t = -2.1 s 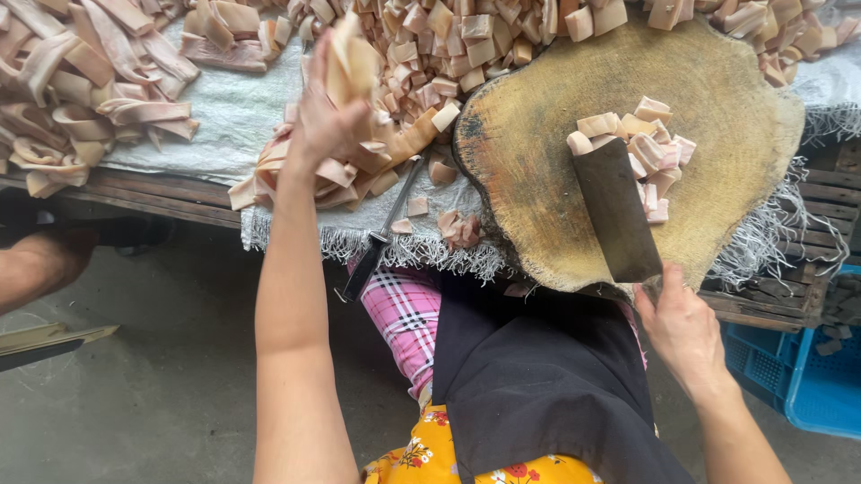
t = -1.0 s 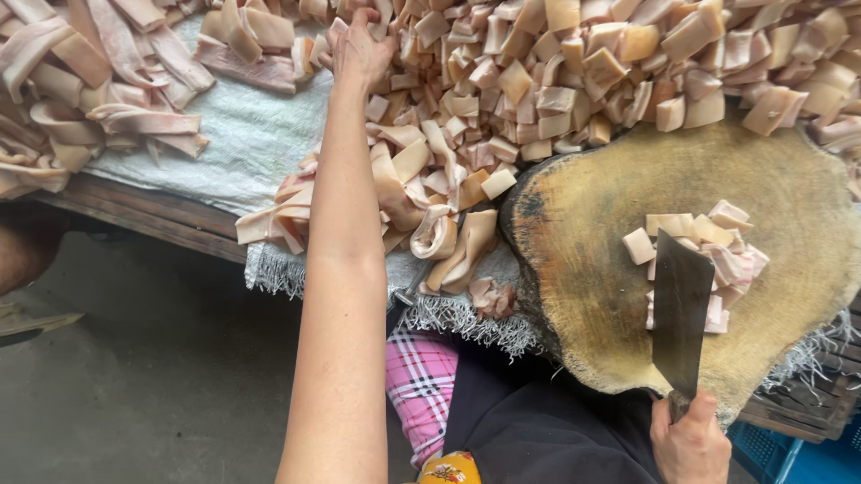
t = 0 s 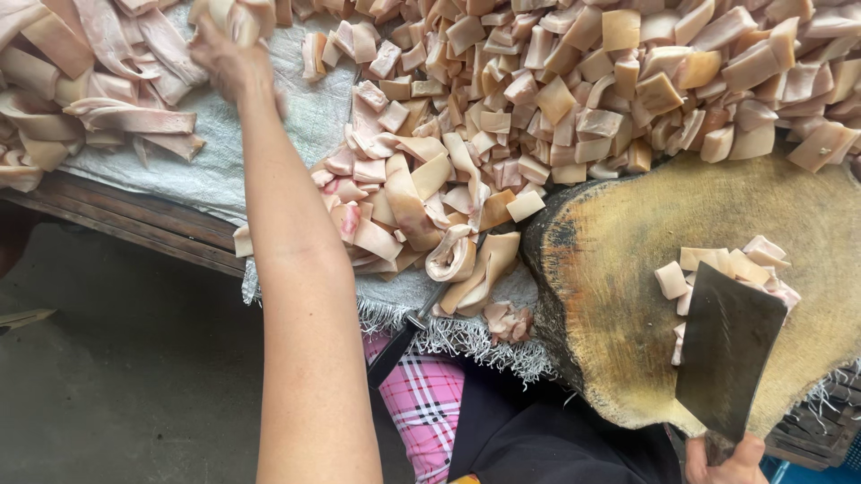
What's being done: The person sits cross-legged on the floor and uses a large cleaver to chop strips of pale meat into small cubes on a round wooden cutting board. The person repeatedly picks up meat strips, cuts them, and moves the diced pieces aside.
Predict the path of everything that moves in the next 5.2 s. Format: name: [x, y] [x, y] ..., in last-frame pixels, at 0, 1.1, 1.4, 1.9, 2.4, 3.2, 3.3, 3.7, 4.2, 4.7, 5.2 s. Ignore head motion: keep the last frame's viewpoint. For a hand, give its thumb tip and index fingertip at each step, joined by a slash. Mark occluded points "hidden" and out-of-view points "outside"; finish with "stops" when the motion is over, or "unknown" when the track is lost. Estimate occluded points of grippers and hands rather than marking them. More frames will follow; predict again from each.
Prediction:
large cleaver: [727, 352] [708, 342] [712, 342] [723, 303] [631, 348] [779, 451] [818, 446] [726, 430] [701, 414] [688, 420] [655, 408]
handful of pink meat strips: [237, 19] [418, 271] stops
flat pink meat strip: [168, 141] [168, 141] [168, 141] [278, 126] [365, 324] [648, 429] [648, 433] [616, 418] [632, 420] [632, 419] [633, 427]
left hand: [233, 27]/[206, 38] [265, 35]/outside [297, 78]/[285, 56] [251, 98]/[218, 56] [333, 338]/[324, 307] [604, 425]/[592, 394] [608, 423]/[594, 394] [582, 406]/[569, 387] [604, 408]/[599, 389] [611, 400]/[603, 386] [614, 402]/[604, 393]
right hand: [696, 425]/[730, 428] [689, 419]/[724, 424] [690, 422]/[730, 425] [708, 390]/[744, 388] [690, 427]/[702, 411] outside outside outside outside outside outside

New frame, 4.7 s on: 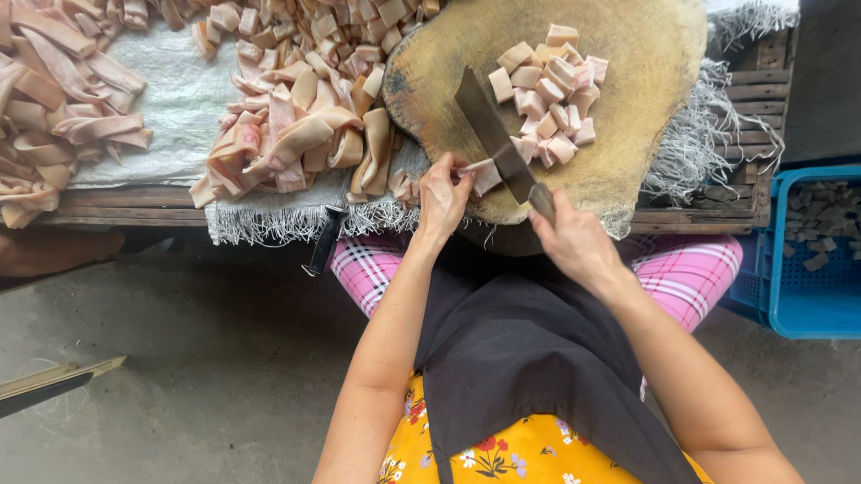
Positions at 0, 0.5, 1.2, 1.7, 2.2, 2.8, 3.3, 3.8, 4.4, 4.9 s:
large cleaver: [495, 138] [476, 146] [505, 156] [552, 129] [562, 114] [514, 128] [581, 135] [584, 137] [517, 136] [520, 133]
heap of diced meat cubes: [550, 94] [550, 94] [550, 94] [563, 81] [590, 81] stops
handful of folded tan meat strips: [373, 153] [373, 153] [369, 136] hidden hidden hidden hidden hidden hidden hidden
short tan meat strip: hidden hidden hidden [361, 96] [517, 115] [510, 102] [505, 94] [515, 132] [498, 181] [506, 170]
long tan meat strip with flared end: hidden hidden hidden hidden [481, 139] [454, 127] [431, 112] stops
left hand: [469, 173]/[463, 167] [468, 171]/[461, 169] [381, 167]/[366, 156] [354, 107]/[360, 96] [492, 145]/[481, 133] [449, 120]/[440, 116] [516, 150]/[515, 121] [505, 137]/[498, 120] [470, 189]/[460, 185] [484, 178]/[477, 172]
right hand: [530, 213]/[549, 196] [516, 217]/[538, 201] [551, 231]/[568, 213] [579, 209]/[602, 193] [584, 200]/[602, 183] [549, 207]/[563, 196] [592, 226]/[611, 217] [589, 225]/[604, 221] [552, 215]/[571, 200] [550, 208]/[571, 191]

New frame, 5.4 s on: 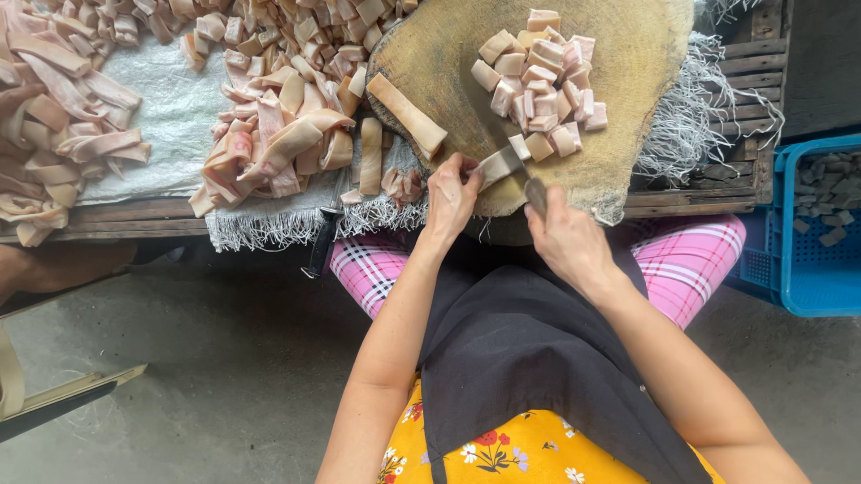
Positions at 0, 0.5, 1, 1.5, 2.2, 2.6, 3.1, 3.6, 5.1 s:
large cleaver: [492, 125] [483, 112] [531, 114] [547, 142] [496, 132] [490, 116] [484, 110] [506, 74] [539, 126]
long tan meat strip with flared end: [408, 116] [408, 116] [401, 109] [492, 131] [473, 178] [487, 168] [486, 172] [482, 169] hidden
straight tan meat strip: [370, 156] [370, 156] [370, 156] [370, 156] [370, 156] [370, 156] [370, 156] [370, 156] [345, 142]
left hand: [479, 171]/[472, 166] [480, 169]/[472, 165] [442, 142]/[430, 118] [439, 136]/[449, 118] [454, 188]/[437, 180] [469, 184]/[454, 177] [478, 176]/[464, 170] [466, 167]/[453, 155] [347, 149]/[352, 143]
right hand: [530, 205]/[552, 189] [520, 212]/[542, 197] [563, 225]/[577, 211] [576, 223]/[596, 207] [532, 204]/[552, 191] [525, 205]/[547, 192] [519, 209]/[542, 196] [535, 201]/[557, 177] [569, 208]/[592, 197]

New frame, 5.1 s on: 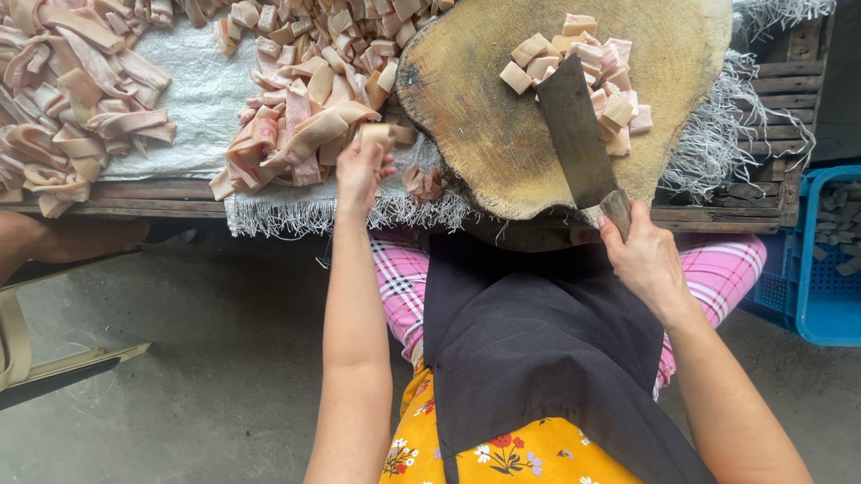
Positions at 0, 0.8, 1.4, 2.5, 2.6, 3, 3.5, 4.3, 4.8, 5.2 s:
large cleaver: [577, 134] [590, 78] [574, 80] [503, 104] [499, 145] [629, 77] [651, 52] outside [647, 54] [622, 123]
heap of diced meat cubes: [592, 81] [598, 94] [598, 94] [598, 94] [598, 94] [598, 94] outside hidden hidden hidden
straight tan meat strip: [381, 134] [515, 172] [513, 176] [510, 178] [506, 181] [514, 176] hidden hidden hidden hidden
left hand: [378, 142]/[383, 136] [480, 184]/[473, 176] [488, 186]/[481, 183] [485, 179]/[481, 165] [489, 178]/[483, 164] [523, 193]/[505, 161] [596, 119]/[606, 54] outside outside [342, 159]/[325, 117]
right hand: [601, 218]/[624, 209] [605, 201]/[629, 185] [581, 202]/[605, 189] [541, 219]/[566, 205] [540, 224]/[562, 208] [627, 187]/[643, 186] [628, 154]/[656, 146] outside [658, 174]/[676, 162] [628, 215]/[648, 214]

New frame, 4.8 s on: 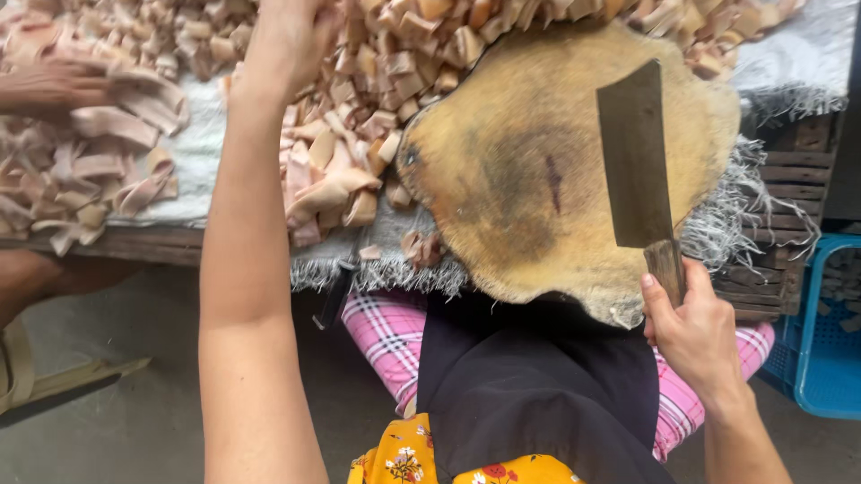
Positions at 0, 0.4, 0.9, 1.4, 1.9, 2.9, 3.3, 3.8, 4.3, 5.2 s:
large cleaver: [636, 159] [612, 218] [608, 209] [610, 209] [613, 211] [602, 211] [554, 242] [552, 235] [553, 231] [571, 227]
flat pale pink meat strip: hidden hidden [491, 210] [507, 214] [507, 214] [532, 271] [525, 279] [527, 279] [536, 270] [528, 276]
curled pale meat strip: hidden hidden [442, 200] [435, 197] [470, 132] [475, 139] stops
left hand: [323, 57]/[319, 54] [337, 220]/[320, 180] [438, 208]/[441, 182] [440, 186]/[446, 170] [397, 106]/[408, 96] [495, 273]/[492, 255] [491, 267]/[488, 257] [505, 266]/[499, 256] [521, 258]/[514, 250] [469, 188]/[457, 175]
right hand: [645, 281]/[664, 264] [615, 311]/[636, 308] [613, 301]/[635, 293] [612, 298]/[635, 291] [614, 300]/[638, 290] [615, 308]/[635, 290] [588, 319]/[611, 308] [580, 318]/[604, 305] [578, 317]/[602, 304] [595, 349]/[614, 323]

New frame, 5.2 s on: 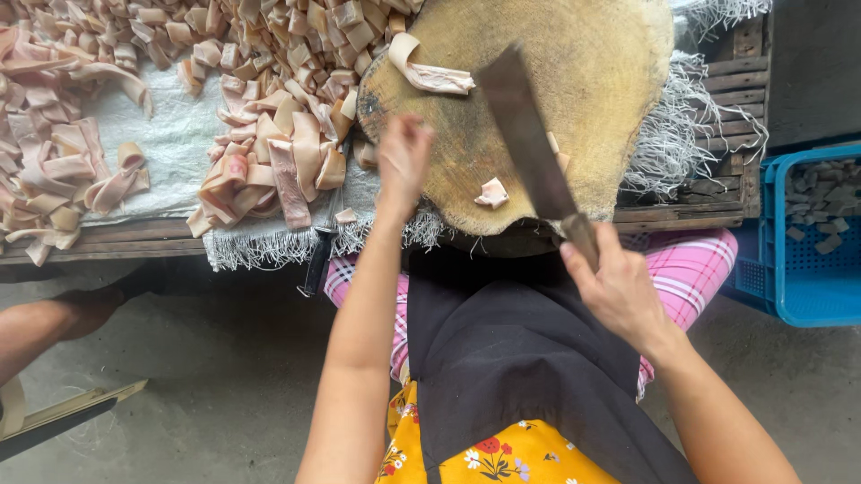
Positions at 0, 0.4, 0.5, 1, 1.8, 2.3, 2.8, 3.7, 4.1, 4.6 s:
large cleaver: [526, 137] [530, 169] [566, 155] [571, 134] [563, 95] [555, 94] [534, 102] [484, 152] [467, 199] [546, 150]
curled pale meat strip: [428, 73] [433, 69] [438, 71] [504, 184] [497, 193] [493, 195] [493, 196] [478, 199] hidden hidden
left hand: [430, 128]/[418, 118] [412, 48]/[398, 36] [420, 51]/[415, 43] [477, 190]/[470, 177] [460, 207]/[455, 200] [465, 203]/[462, 198] [473, 200]/[469, 196] [468, 195]/[463, 185] [300, 214]/[277, 209] [298, 200]/[288, 200]
right hand: [563, 248]/[579, 225] [572, 252]/[588, 237] [586, 238]/[603, 232] [588, 219]/[603, 220] [578, 227]/[599, 209] [572, 225]/[591, 207] [556, 232]/[576, 211] [533, 239]/[548, 223] [528, 272]/[540, 252] [574, 236]/[598, 223]

